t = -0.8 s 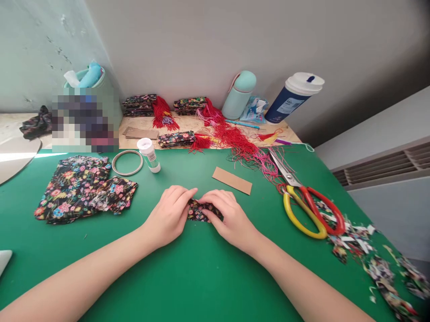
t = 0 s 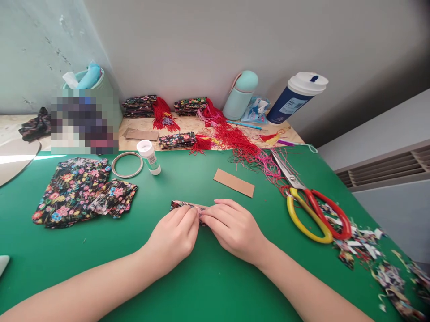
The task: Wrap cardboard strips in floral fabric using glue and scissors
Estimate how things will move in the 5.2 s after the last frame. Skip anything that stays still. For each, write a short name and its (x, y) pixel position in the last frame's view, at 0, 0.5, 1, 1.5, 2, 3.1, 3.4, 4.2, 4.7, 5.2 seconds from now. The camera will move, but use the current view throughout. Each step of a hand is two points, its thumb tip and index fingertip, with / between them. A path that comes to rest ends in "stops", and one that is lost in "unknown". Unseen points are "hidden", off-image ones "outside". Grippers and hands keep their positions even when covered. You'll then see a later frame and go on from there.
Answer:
white and green glue stick: (148, 155) (148, 155) (192, 153) (218, 145) (231, 178) (209, 196) (200, 200) (188, 196) (179, 198) (191, 196)
white glue stick cap: (156, 170) (156, 170) (185, 169) (196, 169) stops
left hand: (195, 220)/(200, 213) (194, 222)/(198, 218) (194, 221)/(197, 218) (201, 230)/(203, 211) (207, 241)/(204, 213) (212, 250)/(206, 214) (217, 259)/(205, 216) stops
right hand: (209, 217)/(200, 219) (171, 182)/(171, 161) (179, 164)/(181, 157) (211, 148)/(203, 149) (225, 184)/(221, 166) (213, 205)/(202, 189) (205, 204)/(192, 194) (192, 200)/(176, 192) (186, 199)/(171, 193) (196, 201)/(181, 193)

